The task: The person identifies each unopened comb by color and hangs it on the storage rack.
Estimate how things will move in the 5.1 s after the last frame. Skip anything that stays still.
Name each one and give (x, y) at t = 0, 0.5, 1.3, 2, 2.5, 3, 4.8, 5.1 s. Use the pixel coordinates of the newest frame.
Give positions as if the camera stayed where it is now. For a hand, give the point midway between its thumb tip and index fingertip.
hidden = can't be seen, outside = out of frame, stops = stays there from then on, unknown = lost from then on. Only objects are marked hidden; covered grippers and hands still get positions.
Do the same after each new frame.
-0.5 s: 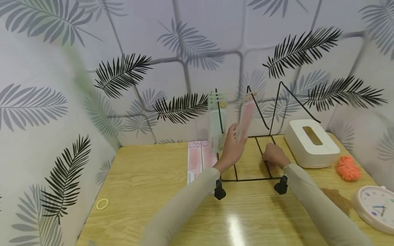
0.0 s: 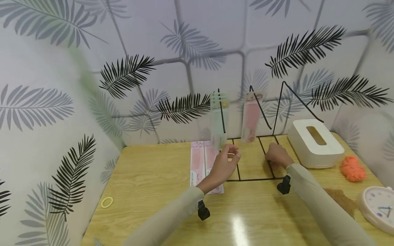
pink packaged comb: (197, 165) (197, 165) (192, 166) (189, 139) (201, 151) (220, 168) (261, 161) (263, 161)
left hand: (236, 148) (199, 155) (193, 161) (188, 140) (198, 151) (213, 163) (250, 158) (252, 157)

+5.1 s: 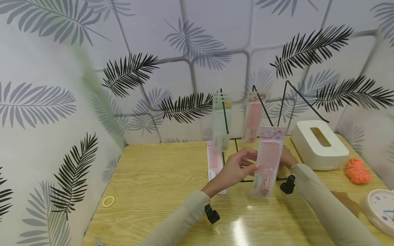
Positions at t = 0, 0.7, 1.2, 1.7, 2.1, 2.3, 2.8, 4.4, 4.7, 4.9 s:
pink packaged comb: (268, 162) (263, 148) (257, 133) (256, 126) (254, 123) (253, 122) (256, 124) stops
pink packaged comb: (215, 165) (215, 165) (215, 165) (215, 165) (215, 165) (215, 165) (215, 165) (215, 165) (211, 167) (206, 167)
left hand: (256, 158) (252, 144) (248, 131) (246, 126) (246, 128) (243, 129) (243, 147) (211, 163) (208, 162) (205, 161)

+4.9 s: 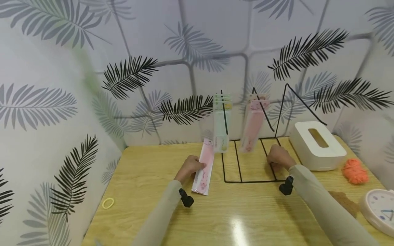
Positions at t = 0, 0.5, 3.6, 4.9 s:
pink packaged comb: (204, 167) (200, 150) (263, 150) (255, 132)
left hand: (205, 162) (197, 151) (250, 151) (247, 137)

